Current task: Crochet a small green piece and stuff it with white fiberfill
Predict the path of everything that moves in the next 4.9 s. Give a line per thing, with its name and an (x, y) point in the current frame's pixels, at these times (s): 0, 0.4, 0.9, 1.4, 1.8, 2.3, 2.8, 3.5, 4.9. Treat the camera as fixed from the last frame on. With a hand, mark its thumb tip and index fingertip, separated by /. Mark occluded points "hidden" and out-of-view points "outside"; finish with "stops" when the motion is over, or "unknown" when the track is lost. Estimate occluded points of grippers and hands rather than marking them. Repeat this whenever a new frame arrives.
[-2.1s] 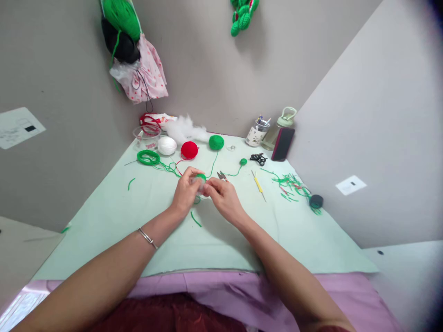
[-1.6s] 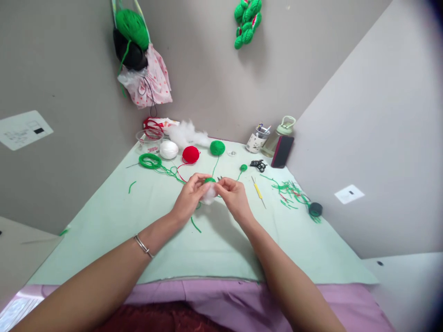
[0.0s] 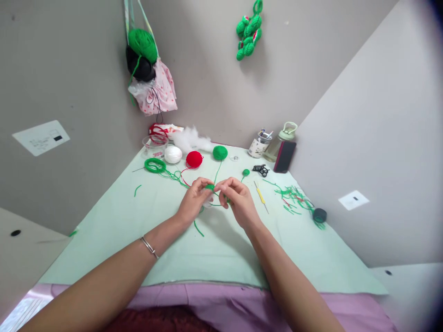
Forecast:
right hand: (220, 184)/(223, 191) (209, 190)/(214, 203) (216, 187)/(222, 199) (215, 191)/(219, 202) (212, 195)/(214, 204) (215, 188)/(222, 200) (209, 196)/(212, 206) (213, 192)/(215, 194) (213, 189)/(219, 199)

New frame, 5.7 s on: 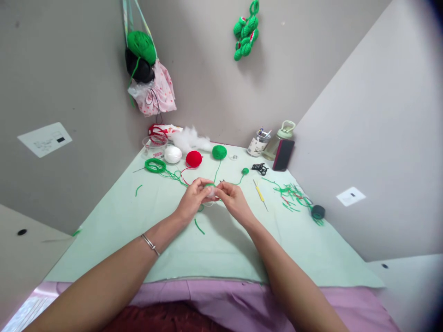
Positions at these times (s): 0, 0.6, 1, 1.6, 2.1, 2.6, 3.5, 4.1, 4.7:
left hand: (216, 188)/(212, 185) (210, 182)/(207, 185) (216, 187)/(207, 184) (214, 185)/(206, 184) (209, 189)/(202, 185) (207, 188)/(200, 187) (215, 189)/(205, 187) stops
right hand: (214, 190)/(216, 197) (211, 190)/(217, 198) (211, 191)/(214, 198) (211, 188)/(217, 198) (206, 198)/(205, 204) (211, 192)/(215, 186) (211, 194)/(212, 202) (214, 188)/(217, 197) (209, 194)/(214, 198)

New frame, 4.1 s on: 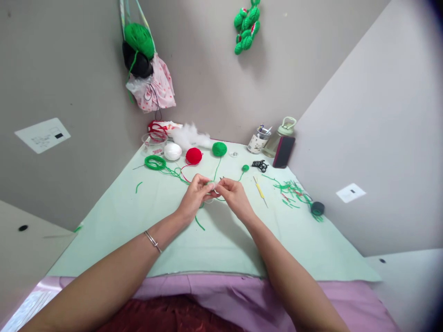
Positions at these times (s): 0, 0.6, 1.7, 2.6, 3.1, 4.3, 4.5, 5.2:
left hand: (216, 184)/(208, 184) (211, 185)/(205, 184) (211, 181)/(204, 177) (212, 186)/(204, 182) (216, 184)/(207, 183) (208, 177)/(209, 176) (211, 184)/(210, 178) (211, 182)/(211, 180)
right hand: (214, 184)/(218, 193) (209, 191)/(215, 195) (220, 177)/(221, 180) (210, 192)/(210, 199) (214, 185)/(219, 195) (207, 192)/(206, 197) stops

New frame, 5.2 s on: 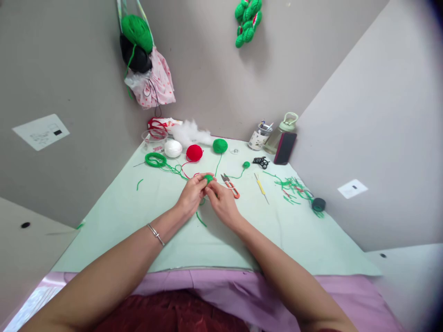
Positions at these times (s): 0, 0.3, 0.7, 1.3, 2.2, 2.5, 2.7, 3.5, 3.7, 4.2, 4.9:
small green crochet piece: (208, 179) (207, 177) (206, 181) (211, 182) (205, 174) (207, 177) (210, 164) hidden hidden hidden hidden
white fiberfill tuft: hidden hidden hidden hidden hidden hidden hidden hidden hidden (225, 113) (217, 127)
large white fiberfill pile: (190, 134) (190, 134) (190, 134) (190, 134) (190, 134) (190, 134) (190, 134) (187, 128) (194, 130) (199, 131) hidden
left hand: (212, 179)/(212, 177) (209, 176)/(209, 172) (213, 184)/(207, 178) (217, 184)/(208, 180) (210, 177)/(206, 171) (213, 179)/(209, 173) (214, 167)/(213, 162) (208, 130)/(207, 131) (210, 129)/(207, 128) (213, 128)/(210, 124) unknown
right hand: (207, 189)/(209, 196) (207, 187)/(208, 194) (212, 186)/(213, 193) (214, 185)/(215, 192) (223, 178)/(220, 176) (221, 177)/(217, 175) (219, 160)/(217, 160) (204, 131)/(207, 130) (207, 124)/(207, 124) (222, 109)/(226, 111) (212, 130)/(214, 126)

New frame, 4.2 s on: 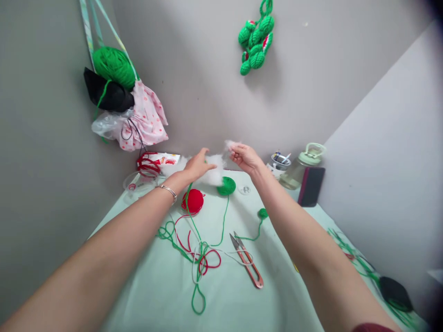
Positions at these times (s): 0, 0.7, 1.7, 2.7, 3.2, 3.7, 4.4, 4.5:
small green crochet piece: hidden hidden (220, 187) (215, 240) (212, 272) (226, 288) (239, 274) (237, 277)
white fiberfill tuft: (230, 148) (221, 166) (260, 191) (215, 244) (196, 267) (211, 282) (211, 273) (212, 272)
large white fiberfill pile: (198, 170) hidden (189, 176) stops
right hand: (225, 145)/(231, 147) (214, 171)/(217, 165) (264, 201)/(262, 198) (223, 312)/(214, 270) (228, 300)/(235, 311) (221, 298)/(232, 297) (242, 285)/(236, 281) (238, 288)/(234, 285)

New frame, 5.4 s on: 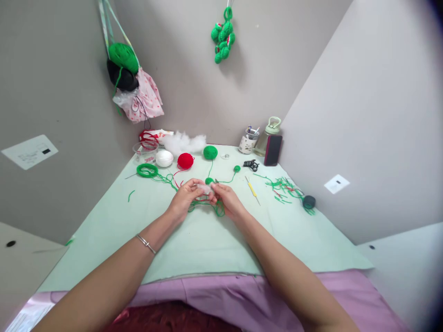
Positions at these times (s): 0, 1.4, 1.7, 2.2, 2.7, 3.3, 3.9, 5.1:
small green crochet piece: (209, 182) (205, 181) (201, 182) (203, 185) (205, 183) (198, 185) (204, 184) (199, 184)
left hand: (208, 189)/(204, 185) (206, 186)/(198, 186) (204, 188)/(194, 183) (206, 189)/(196, 189) (207, 187)/(201, 184) (201, 181)/(202, 179) (205, 185)/(207, 183) (200, 181)/(201, 181)
right hand: (209, 183)/(212, 193) (204, 187)/(210, 193) (203, 191)/(206, 195) (202, 187)/(209, 196) (203, 185)/(210, 197) (197, 195)/(201, 200) (201, 184)/(205, 198) (202, 188)/(207, 189)

